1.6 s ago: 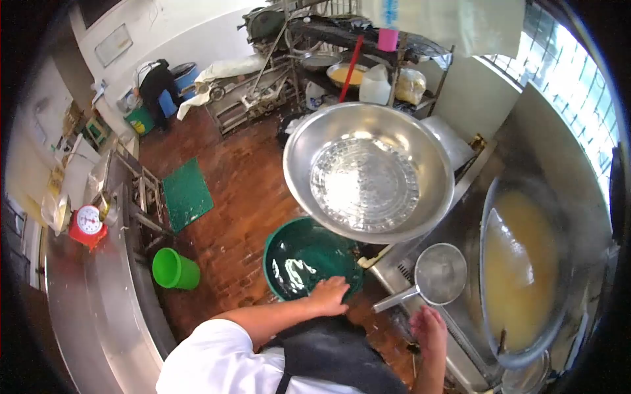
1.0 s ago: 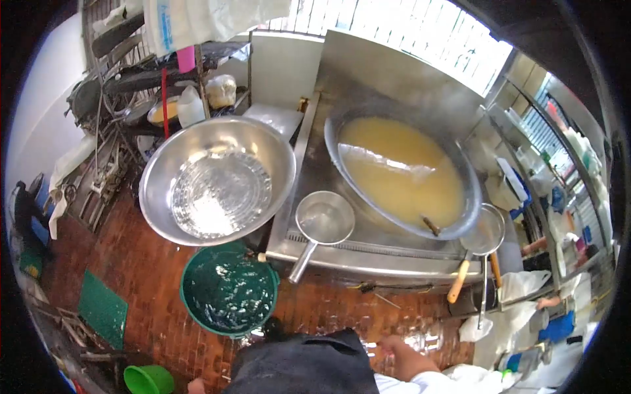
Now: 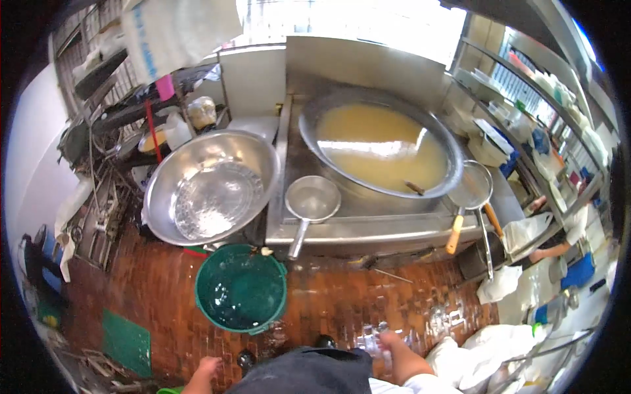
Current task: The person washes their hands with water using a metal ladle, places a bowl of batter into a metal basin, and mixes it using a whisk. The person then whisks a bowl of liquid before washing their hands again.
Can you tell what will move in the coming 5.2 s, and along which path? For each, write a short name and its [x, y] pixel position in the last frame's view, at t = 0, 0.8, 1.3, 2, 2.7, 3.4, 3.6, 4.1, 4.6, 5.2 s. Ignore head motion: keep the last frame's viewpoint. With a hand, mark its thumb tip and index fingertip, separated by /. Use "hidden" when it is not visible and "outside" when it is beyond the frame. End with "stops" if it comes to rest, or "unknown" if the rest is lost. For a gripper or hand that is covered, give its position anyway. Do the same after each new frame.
metal bowl of yellow batter: [153, 141] [153, 141] [153, 141] [153, 141] [153, 141] [153, 140] [154, 143] [149, 144] [141, 149] [133, 159]
left hand: [222, 359]/[222, 364] [160, 314]/[160, 320] [133, 278]/[136, 285] [127, 256]/[129, 267] [123, 222]/[124, 228] [145, 150]/[150, 157] [148, 154]/[153, 155] [143, 157]/[148, 157] [133, 168]/[139, 167] [119, 178]/[127, 178]
right hand: [374, 336]/[376, 340] [304, 335]/[305, 343] [245, 344]/[249, 352] [210, 304]/[213, 308] [159, 257]/[160, 261] [165, 261]/[166, 265] [156, 262]/[157, 267] [155, 234]/[155, 240] [147, 158]/[151, 164] [133, 180]/[137, 181]

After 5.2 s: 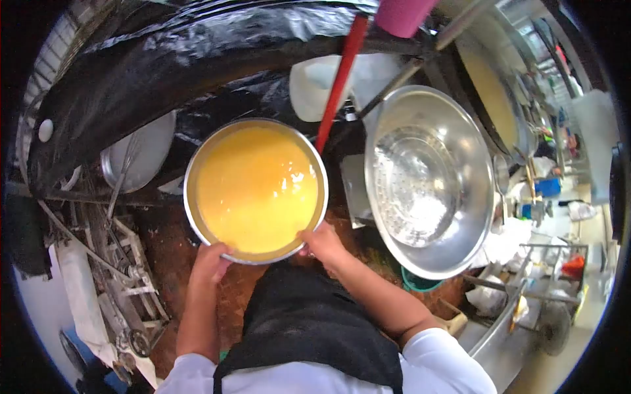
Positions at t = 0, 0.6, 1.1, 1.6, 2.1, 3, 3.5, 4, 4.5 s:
metal bowl of yellow batter: [256, 191] [386, 228] [447, 207] [444, 190] [438, 192] stops
metal wire whisk: [123, 174] [123, 174] [123, 174] [123, 174] [123, 174] [123, 174] [123, 170] [128, 172] [136, 183]
left hand: [229, 249]/[228, 228] [333, 284]/[331, 258] [411, 243]/[404, 231] [417, 215]/[412, 209] [409, 216]/[405, 212] [319, 197]/[308, 182] [128, 194]/[113, 195] [125, 202]/[121, 206] [136, 217]/[151, 216]
right hand: [300, 234]/[298, 226] [399, 277]/[395, 267] [450, 247]/[446, 241] [448, 226]/[443, 222] [443, 226]/[438, 224] [442, 224]/[437, 227] [434, 224]/[422, 229] stops

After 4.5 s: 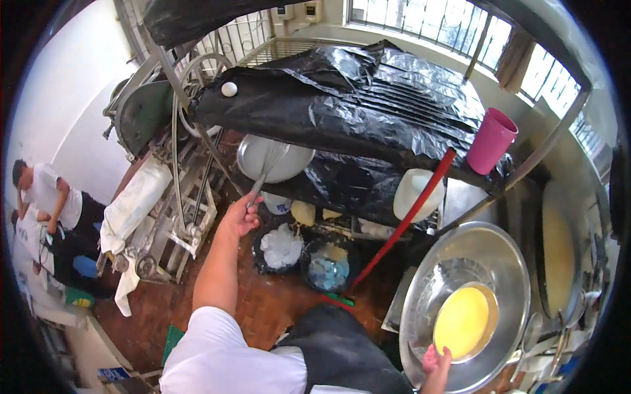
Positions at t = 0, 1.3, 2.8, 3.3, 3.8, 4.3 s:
metal wire whisk: [263, 175] [397, 302] [459, 357] [468, 350] [465, 349] [472, 359]
left hand: [252, 192]/[260, 200] [374, 323]/[372, 312] [433, 331]/[430, 337] [440, 332]/[435, 337] stops
right hand: [447, 346]/[435, 347] [447, 350]/[439, 350] [452, 366]/[445, 363] [463, 374]/[467, 362] [466, 367]/[466, 358] [472, 386]/[477, 376]

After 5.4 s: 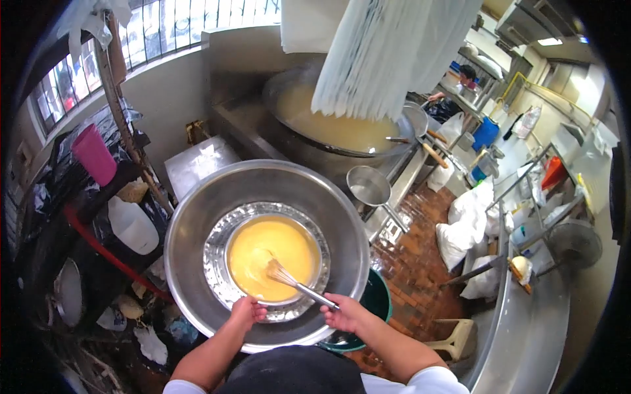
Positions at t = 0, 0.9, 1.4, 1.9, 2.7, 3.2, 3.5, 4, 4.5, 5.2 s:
metal wire whisk: [298, 286] [295, 285] [312, 275] [312, 280] [309, 279] [295, 279] [297, 275] [305, 278] [310, 279] [310, 276]
right hand: [325, 298]/[319, 300] [325, 306]/[321, 297] [352, 298]/[346, 291] [337, 297]/[334, 296] [338, 299]/[333, 291] [323, 297]/[321, 286] [327, 291]/[325, 288] [337, 294]/[336, 297] [337, 295]/[333, 298] [342, 295]/[342, 288]

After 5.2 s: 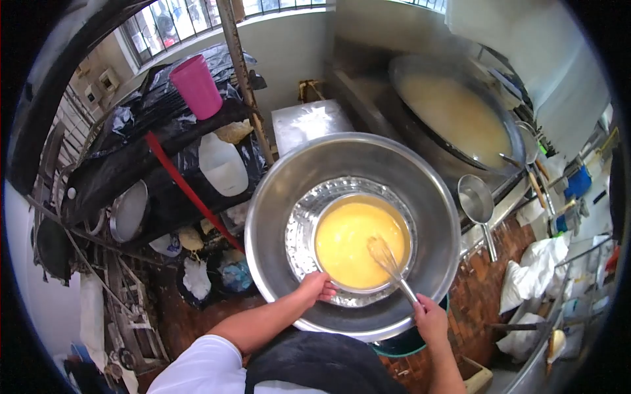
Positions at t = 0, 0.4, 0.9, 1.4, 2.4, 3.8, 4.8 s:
metal wire whisk: [395, 274] [394, 273] [392, 275] [386, 273] [389, 286] [402, 274] [375, 264]
right hand: [417, 305]/[419, 297] [414, 307]/[419, 298] [412, 303]/[409, 305] [404, 302]/[405, 298] [417, 314]/[421, 302] [437, 299]/[429, 300] [389, 296]/[396, 286]

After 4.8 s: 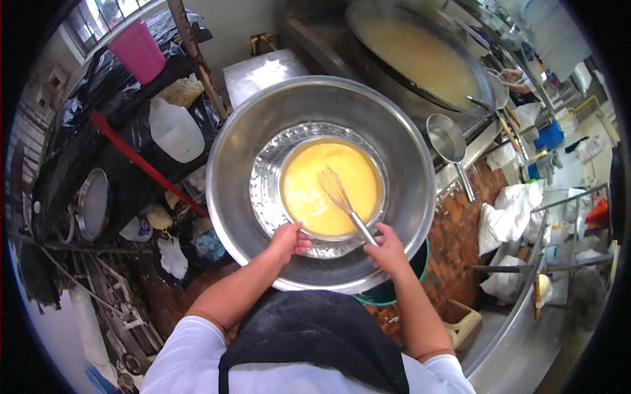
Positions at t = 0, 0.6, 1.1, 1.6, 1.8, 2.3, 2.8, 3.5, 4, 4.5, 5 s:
metal wire whisk: [348, 209] [346, 213] [354, 223] [351, 217] [370, 218] [356, 219] [375, 213] [375, 224] [365, 226] [346, 212] [361, 214]
right hand: [368, 243]/[374, 230] [368, 247]/[367, 230] [377, 251]/[376, 236] [376, 242]/[370, 241] [397, 246]/[395, 231] [378, 241]/[370, 245] [400, 250]/[400, 233] [399, 252]/[399, 244] [395, 257]/[398, 241] [374, 240]/[364, 244] [384, 242]/[378, 239]

